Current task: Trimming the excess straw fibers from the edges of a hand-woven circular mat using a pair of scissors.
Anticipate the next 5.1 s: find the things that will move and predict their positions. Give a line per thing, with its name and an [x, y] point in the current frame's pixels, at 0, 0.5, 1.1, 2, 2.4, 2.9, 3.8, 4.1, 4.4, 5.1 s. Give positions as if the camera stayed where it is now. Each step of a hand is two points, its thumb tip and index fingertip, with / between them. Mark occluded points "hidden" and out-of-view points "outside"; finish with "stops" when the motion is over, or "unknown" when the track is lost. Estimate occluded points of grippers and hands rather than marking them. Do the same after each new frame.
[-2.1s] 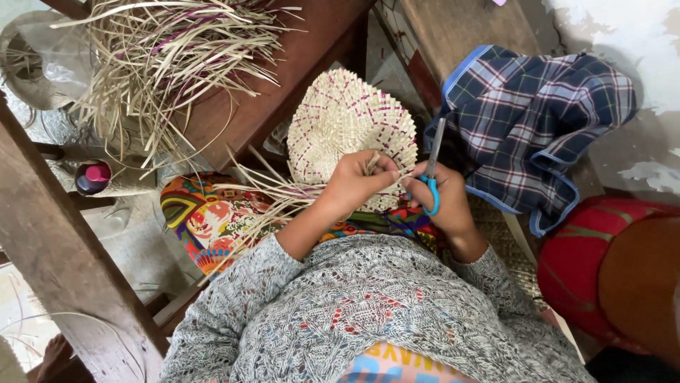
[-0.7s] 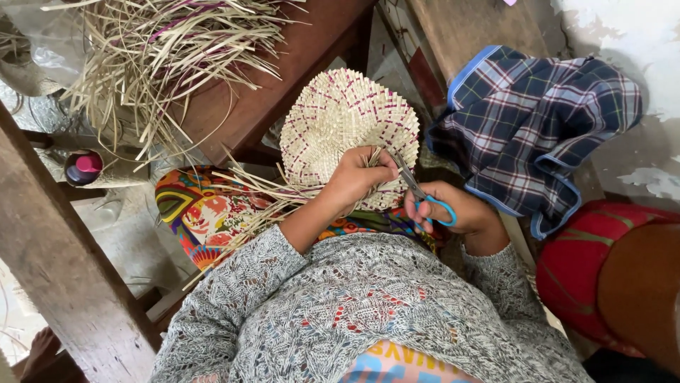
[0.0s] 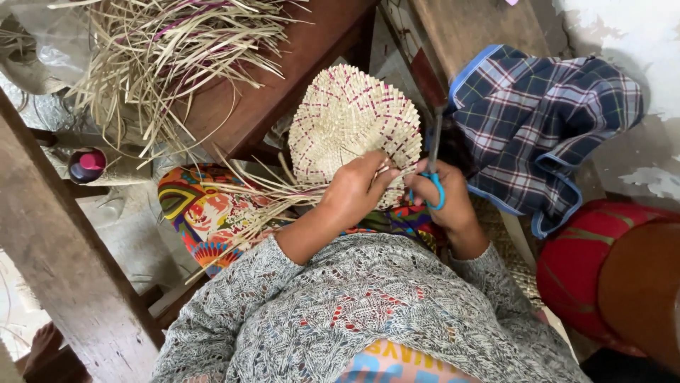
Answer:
blue-handled scissors: [431, 169] [430, 166] [431, 202] [416, 185] [417, 183] [436, 168] [439, 158] [438, 156] [440, 160] [438, 167]
thick bunch of straw offcuts: [291, 196] [296, 200] [287, 199] [288, 199] [288, 199] [294, 197] [291, 189] [289, 183] [287, 180] [289, 202]
left hand: [393, 173]/[387, 165] [394, 173]/[393, 172] [397, 168]/[395, 161] [395, 168]/[394, 163] [397, 169]/[395, 164] [385, 167]/[386, 163] [393, 184]/[402, 168] [392, 183]/[400, 167] [387, 187]/[395, 166] [395, 170]/[396, 164]
right hand: [407, 179]/[412, 174] [404, 178]/[410, 175] [438, 243]/[417, 235] [424, 200]/[410, 211] [419, 199]/[417, 214] [408, 177]/[414, 171] [424, 180]/[426, 183] [412, 171]/[415, 164] stops

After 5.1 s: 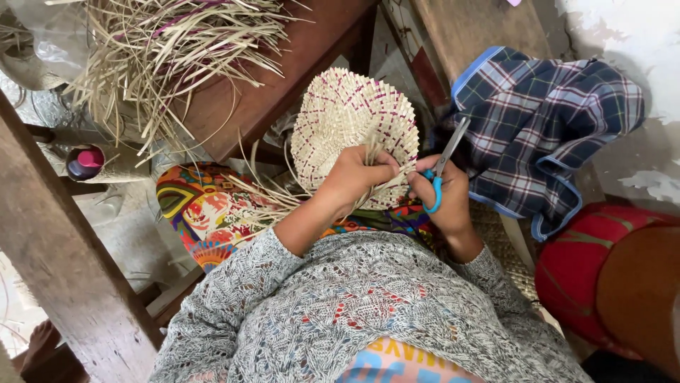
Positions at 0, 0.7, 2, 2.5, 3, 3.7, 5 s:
blue-handled scissors: [439, 168] [427, 208] [417, 185] [435, 166] [432, 159] [428, 206] [449, 167]
right hand: [409, 175]/[415, 167] [430, 235]/[416, 229] [427, 201]/[415, 210] [408, 174]/[416, 162] [404, 170]/[413, 162] [425, 239]/[417, 229] [412, 178]/[423, 170]

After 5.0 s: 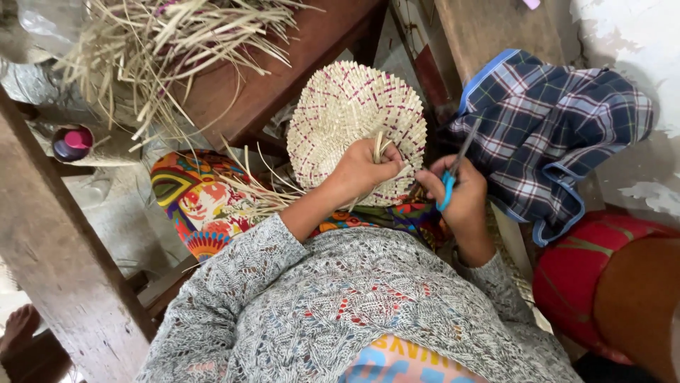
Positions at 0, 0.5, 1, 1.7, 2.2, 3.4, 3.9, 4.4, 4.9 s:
blue-handled scissors: [454, 169] [435, 162] [436, 160] [435, 153] [436, 143] [437, 198] [421, 190] [420, 186] [442, 163]
thick bunch of straw offcuts: [278, 198] [103, 54] outside outside hidden hidden hidden hidden hidden
few long straw strands: hidden [323, 186] [323, 186] [323, 186] [283, 172] [301, 205] [302, 209] [299, 206] [303, 197]
left hand: [399, 173]/[401, 168] outside outside outside [376, 158]/[379, 153] [400, 166]/[398, 164] [399, 168]/[400, 167] [397, 167]/[400, 168] [385, 161]/[385, 153]
right hand: [416, 178]/[427, 171] [411, 168]/[421, 171] [412, 166]/[423, 169] [409, 164]/[420, 168] [403, 156]/[411, 153] [421, 220]/[416, 209] [421, 216]/[407, 211] [421, 202]/[411, 205] [411, 163]/[419, 159]

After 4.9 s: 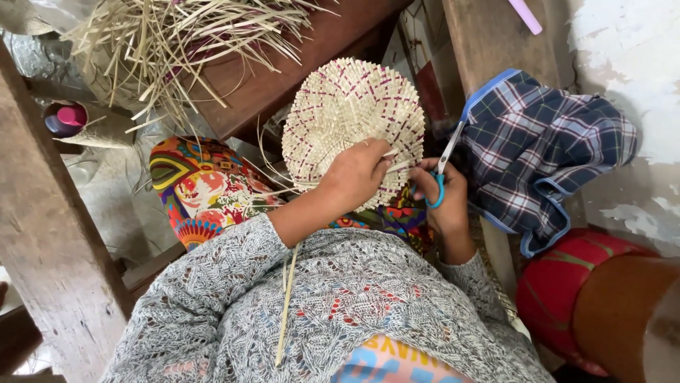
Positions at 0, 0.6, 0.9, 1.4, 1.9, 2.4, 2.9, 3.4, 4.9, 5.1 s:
blue-handled scissors: [440, 170] [436, 164] [436, 192] [413, 190] [411, 187] [432, 182] [432, 165] [432, 170] [416, 183] [423, 192]
right hand: [411, 167]/[418, 165] [404, 168]/[413, 167] [408, 213]/[413, 198] [414, 210]/[399, 210] [413, 199]/[396, 203] [404, 191]/[411, 192] [402, 170]/[411, 169] [403, 174]/[411, 170] [407, 197]/[405, 205] [399, 203]/[407, 205]

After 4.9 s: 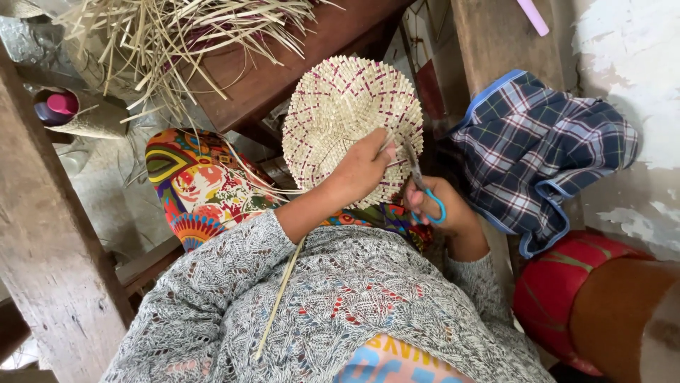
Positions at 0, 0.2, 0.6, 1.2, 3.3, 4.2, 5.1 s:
blue-handled scissors: [420, 182] [427, 190] [421, 205] [414, 185] [436, 151] [428, 150] [382, 133]
left hand: [391, 152]/[393, 158] [394, 161]/[390, 158] [389, 169]/[384, 164] [388, 168]/[387, 166] outside [323, 82]/[334, 64] [332, 70]/[338, 64]
right hand: [411, 196]/[408, 203] [402, 201]/[410, 203] [432, 226]/[409, 230] [436, 192]/[404, 205] [408, 154]/[421, 153] [401, 146]/[420, 129] [358, 147]/[368, 127]

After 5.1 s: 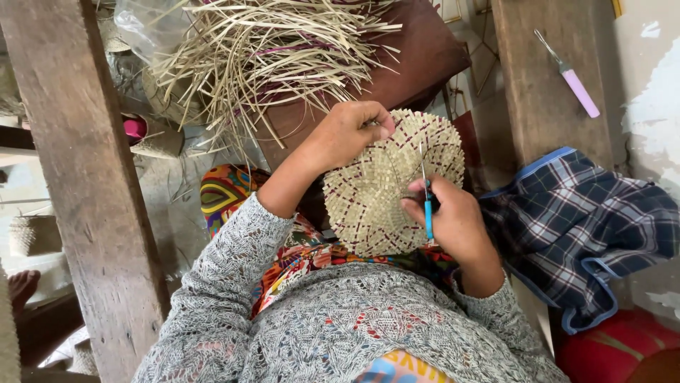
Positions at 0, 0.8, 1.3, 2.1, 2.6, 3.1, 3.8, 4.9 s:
round woven straw mat: [393, 182] [392, 185] [387, 193] [402, 209] [392, 210] [391, 200] [388, 200] [393, 210]
blue-handled scissors: [427, 191] [421, 164] [426, 167] [452, 165] [433, 175] [454, 170] [431, 177] [442, 169]
left hand: [388, 135]/[393, 130] [389, 138]/[387, 131] [377, 147]/[386, 126] [395, 163]/[405, 131] [382, 150]/[394, 127] [369, 150]/[384, 124] [370, 164]/[385, 129] [382, 173]/[396, 124]
right hand: [403, 202]/[413, 185] [426, 186]/[435, 165] [431, 176]/[431, 165] [418, 156]/[425, 161] [455, 185]/[445, 182] [443, 192]/[461, 188] [441, 194]/[444, 192] [452, 176]/[452, 177]

